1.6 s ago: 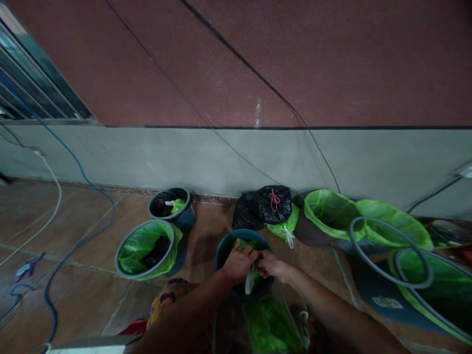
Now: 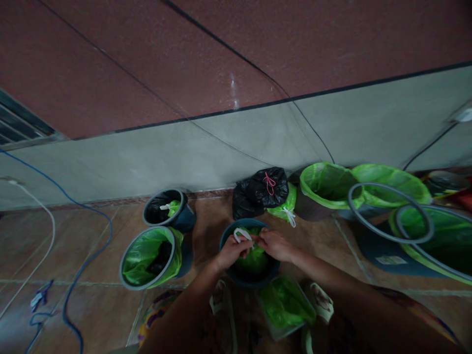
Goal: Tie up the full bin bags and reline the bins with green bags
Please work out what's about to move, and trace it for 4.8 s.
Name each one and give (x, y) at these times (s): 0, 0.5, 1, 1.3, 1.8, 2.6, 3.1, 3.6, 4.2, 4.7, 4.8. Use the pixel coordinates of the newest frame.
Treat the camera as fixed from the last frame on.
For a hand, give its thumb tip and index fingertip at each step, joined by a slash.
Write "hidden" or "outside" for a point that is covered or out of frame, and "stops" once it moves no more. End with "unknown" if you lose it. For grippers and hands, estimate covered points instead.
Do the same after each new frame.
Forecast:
left hand: (253, 242)/(253, 248) (247, 233)/(248, 243) (244, 232)/(246, 241) (254, 247)/(253, 240) (255, 242)/(257, 247) (259, 243)/(258, 249) (254, 238)/(253, 240) unknown

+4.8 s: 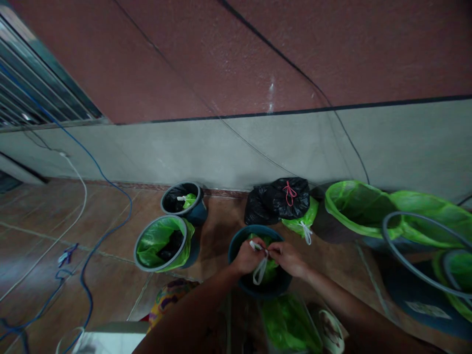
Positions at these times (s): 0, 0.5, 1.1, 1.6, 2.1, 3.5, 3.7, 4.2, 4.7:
left hand: (265, 253)/(265, 252) (269, 256)/(266, 253) (268, 260)/(266, 257) (269, 260)/(266, 257) (270, 262)/(267, 259) (270, 262)/(268, 259) (270, 262)/(269, 260) stops
right hand: (269, 252)/(268, 259) (271, 248)/(270, 256) (270, 254)/(269, 260) (268, 257)/(270, 260) (270, 259)/(271, 262) (270, 257)/(273, 262) (270, 258)/(272, 263) (272, 256)/(270, 258) (272, 262)/(270, 262)

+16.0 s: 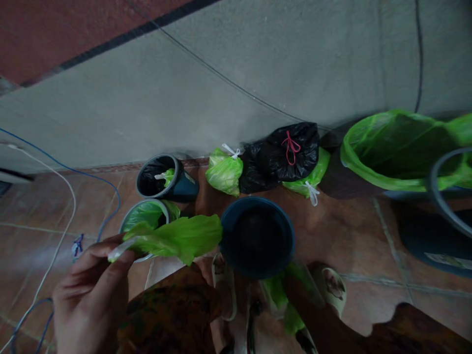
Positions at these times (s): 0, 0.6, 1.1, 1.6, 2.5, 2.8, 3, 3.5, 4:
empty green bin liner: (177, 239) (169, 236) outside (246, 301) (260, 278) (261, 260) (259, 260) (255, 282) (268, 263)
left hand: (133, 252)/(122, 253) (133, 280)/(123, 288) (104, 275)/(117, 273) (187, 255)/(189, 252) (240, 227)/(243, 225) (239, 232)/(236, 221) (245, 237)/(241, 228) (232, 225)/(236, 222) (221, 226)/(226, 220)

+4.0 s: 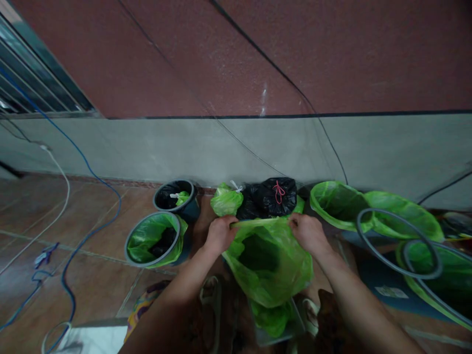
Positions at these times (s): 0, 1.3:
empty green bin liner: (265, 258) (262, 273)
left hand: (238, 228)/(241, 226) (250, 232)/(248, 234)
right hand: (289, 224)/(285, 225) (266, 227)/(261, 231)

